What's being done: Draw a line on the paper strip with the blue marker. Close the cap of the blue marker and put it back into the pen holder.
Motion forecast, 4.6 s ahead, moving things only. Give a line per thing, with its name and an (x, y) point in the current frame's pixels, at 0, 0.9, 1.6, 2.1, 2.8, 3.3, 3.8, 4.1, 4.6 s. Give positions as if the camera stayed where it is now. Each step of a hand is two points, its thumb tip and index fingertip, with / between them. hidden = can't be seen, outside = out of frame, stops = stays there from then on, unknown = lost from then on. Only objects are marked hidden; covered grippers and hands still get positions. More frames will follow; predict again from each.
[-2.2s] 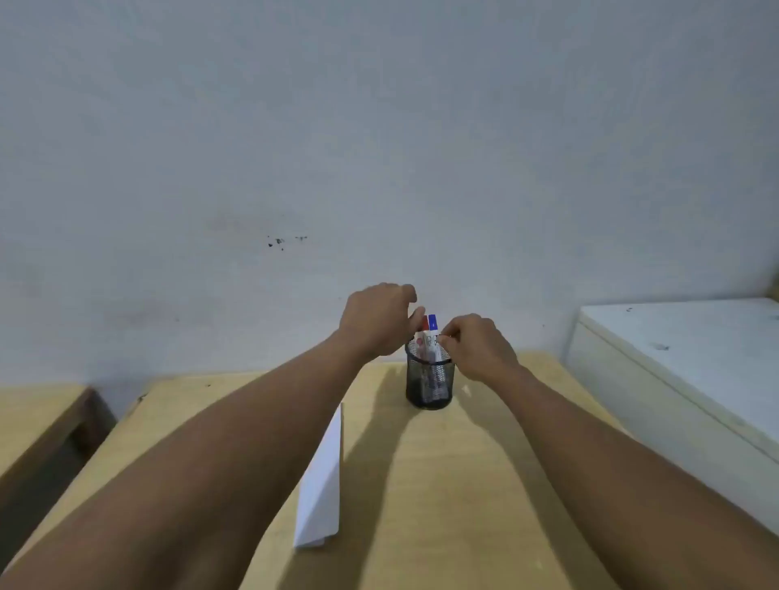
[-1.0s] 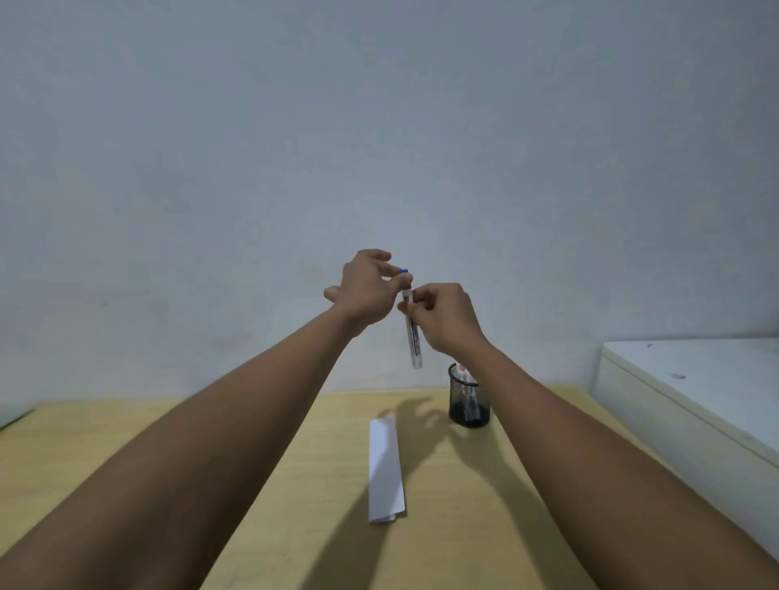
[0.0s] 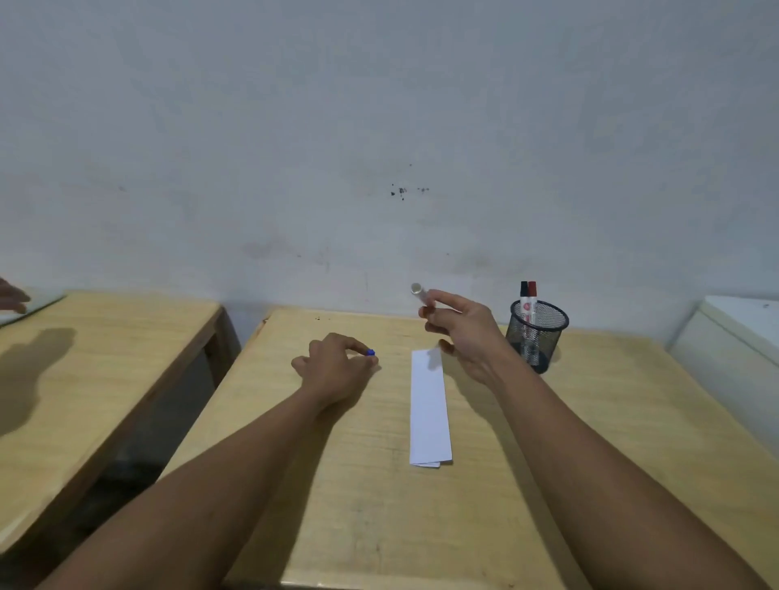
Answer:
blue marker with white barrel: (424, 297) (449, 327) (448, 329) (446, 328) (470, 325) (496, 313) (536, 278) (547, 280) (560, 271)
blue marker cap: (370, 353) (366, 362) (366, 362) (366, 362) (366, 362) (364, 356) (454, 286) (476, 292) (537, 248)
left hand: (375, 352)/(369, 357) (438, 413)/(432, 382) (433, 464)/(433, 373) (430, 468)/(432, 373) (440, 432)/(427, 362) (372, 353)/(372, 352) (454, 290)/(451, 284) (476, 296)/(478, 290) (559, 247)/(560, 241)
right hand: (428, 315)/(424, 296) (424, 336)/(423, 343) (422, 330)/(421, 347) (419, 331)/(421, 351) (441, 323)/(437, 336) (464, 310)/(463, 322) (502, 263)/(485, 286) (507, 264)/(496, 295) (554, 280)/(552, 265)

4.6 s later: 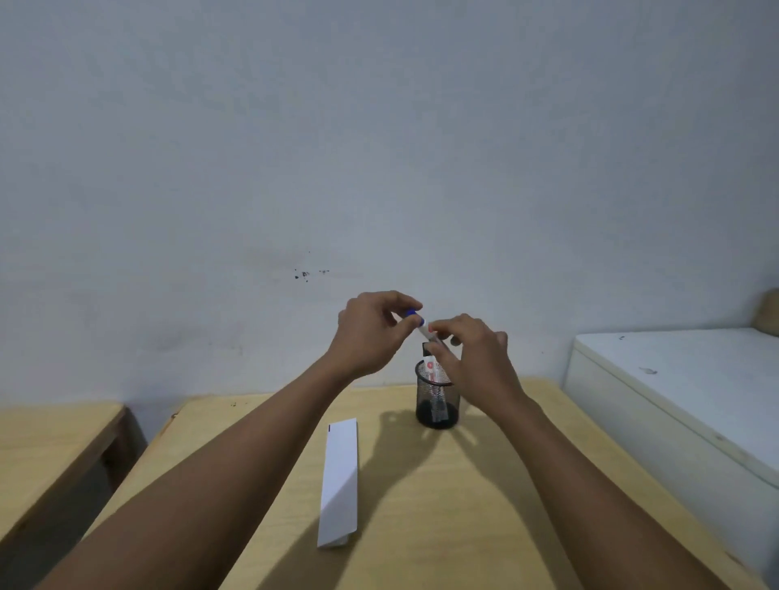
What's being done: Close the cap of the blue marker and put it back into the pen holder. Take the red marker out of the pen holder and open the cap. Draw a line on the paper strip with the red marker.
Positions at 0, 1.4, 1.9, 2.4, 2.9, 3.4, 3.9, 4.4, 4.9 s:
blue marker with white barrel: (428, 335) (439, 376) stops
blue marker cap: (413, 316) (436, 348) stops
red marker with white barrel: hidden (436, 371) (403, 288) (393, 299) (385, 344) (381, 372) (372, 387) (371, 398) (369, 397)
red marker cap: hidden hidden (374, 273) (340, 294) (302, 383) (275, 451) stops
left hand: (421, 316)/(423, 310) (439, 324)/(435, 332) (369, 267)/(380, 273) (330, 281)/(341, 289) (281, 386)/(283, 390) (277, 446)/(276, 439) (350, 486)/(342, 463) (351, 498)/(345, 449) (351, 501)/(346, 448)
right hand: (428, 342)/(427, 329) (463, 336)/(463, 316) (430, 298)/(434, 296) (364, 292)/(362, 293) (351, 351)/(356, 342) (350, 385)/(355, 373) (344, 401)/(349, 395) (345, 412)/(349, 415) (339, 411)/(343, 409)

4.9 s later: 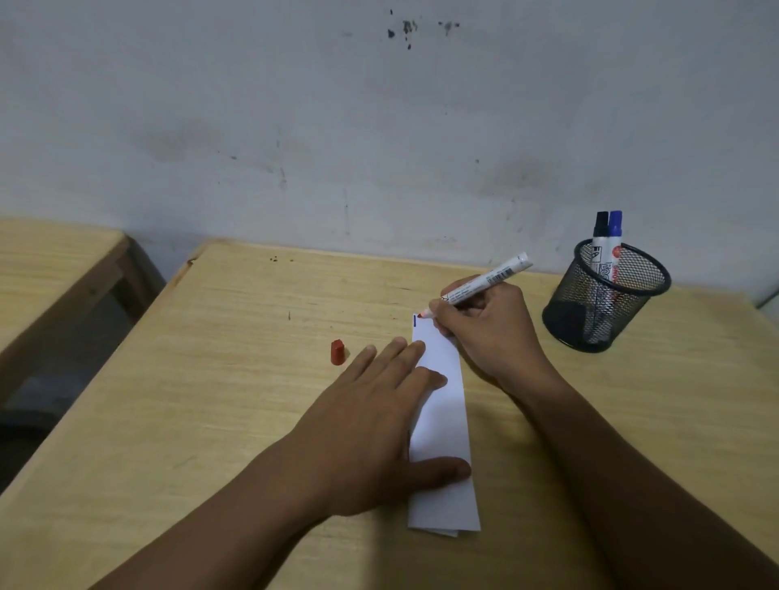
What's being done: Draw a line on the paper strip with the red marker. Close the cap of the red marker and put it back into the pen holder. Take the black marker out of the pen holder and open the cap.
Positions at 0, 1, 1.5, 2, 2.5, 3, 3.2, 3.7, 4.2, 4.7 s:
red marker with white barrel: (478, 285) (494, 281) (550, 278) (701, 214) outside outside outside (702, 198) (625, 267) (608, 275)
red marker cap: (337, 352) (337, 352) (380, 316) (476, 238) (674, 195) (663, 77) outside (725, 138) (637, 220) (616, 224)
black marker with white barrel: (598, 274) (598, 274) (598, 274) (598, 274) (598, 274) (598, 274) (598, 274) (598, 274) (598, 274) (612, 251)
black marker cap: (601, 224) (601, 224) (601, 224) (601, 224) (601, 224) (601, 224) (601, 224) (601, 224) (601, 224) (623, 189)
left hand: (467, 465)/(449, 365) (467, 466)/(447, 366) (354, 348)/(347, 328) (485, 256)/(498, 238) (745, 228)/(775, 172) (757, 55)/(723, 38) outside (661, 199)/(618, 183) (631, 217)/(609, 212) (634, 183)/(631, 176)
right hand: (433, 300)/(438, 297) (446, 294)/(448, 298) (492, 286)/(502, 285) (614, 201)/(603, 215) outside/(762, 160) outside outside (716, 181)/(749, 107) (647, 231)/(648, 195) (694, 203)/(692, 172)

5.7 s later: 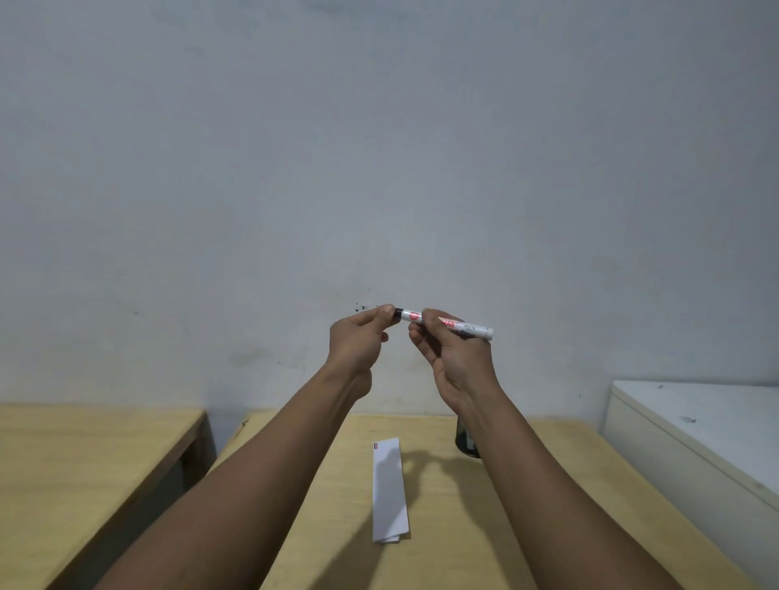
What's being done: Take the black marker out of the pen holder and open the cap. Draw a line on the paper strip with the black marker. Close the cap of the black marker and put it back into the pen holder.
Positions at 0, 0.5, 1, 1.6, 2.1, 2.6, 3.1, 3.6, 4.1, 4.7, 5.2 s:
black marker with white barrel: (443, 324) (427, 346) (421, 383) (421, 403) (409, 418) (410, 420) (409, 419) (409, 419) (424, 412) (434, 402) (444, 357)
black marker cap: (397, 314) (365, 340) hidden hidden (331, 455) (331, 455) (331, 455) (331, 455) (331, 455) (355, 413) (379, 369)
left hand: (391, 305)/(395, 309) (360, 330)/(364, 334) (333, 444)/(335, 442) (395, 473)/(388, 446) (401, 498)/(393, 465) (401, 499)/(393, 464) (401, 497)/(394, 463) (401, 499)/(393, 464) (402, 491)/(391, 449) (332, 447)/(334, 450) (373, 362)/(380, 367)
right hand: (422, 316)/(422, 316) (405, 347)/(407, 335) (399, 386)/(405, 376) (399, 403)/(402, 403) (389, 427)/(391, 430) (389, 430)/(391, 434) (386, 429)/(388, 429) (387, 433)/(387, 437) (399, 420)/(399, 425) (408, 411)/(412, 407) (414, 353)/(412, 359)

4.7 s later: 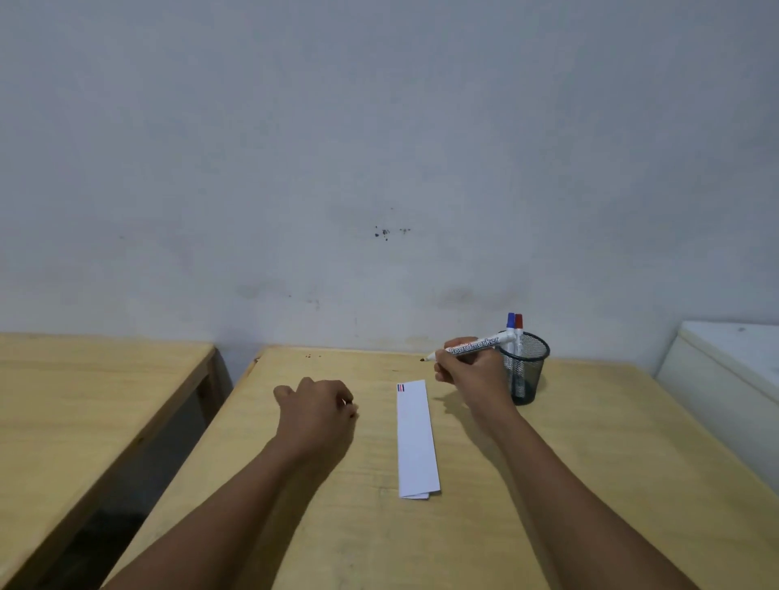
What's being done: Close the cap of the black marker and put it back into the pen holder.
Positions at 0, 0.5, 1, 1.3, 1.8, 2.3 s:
black marker with white barrel: (470, 347) (493, 298) (502, 298) (503, 292) (535, 300) (535, 340)
black marker cap: (377, 360) (407, 312) (440, 308) (453, 289) (537, 266) (538, 310)
left hand: (351, 395)/(354, 397) (399, 303)/(408, 309) (435, 309)/(440, 301) (449, 290)/(456, 284) (516, 282)/(512, 251) (516, 364)/(506, 340)
right hand: (439, 357)/(444, 353) (454, 293)/(450, 300) (462, 288)/(454, 303) (497, 276)/(519, 287) (528, 291)/(532, 279) (536, 322)/(535, 300)

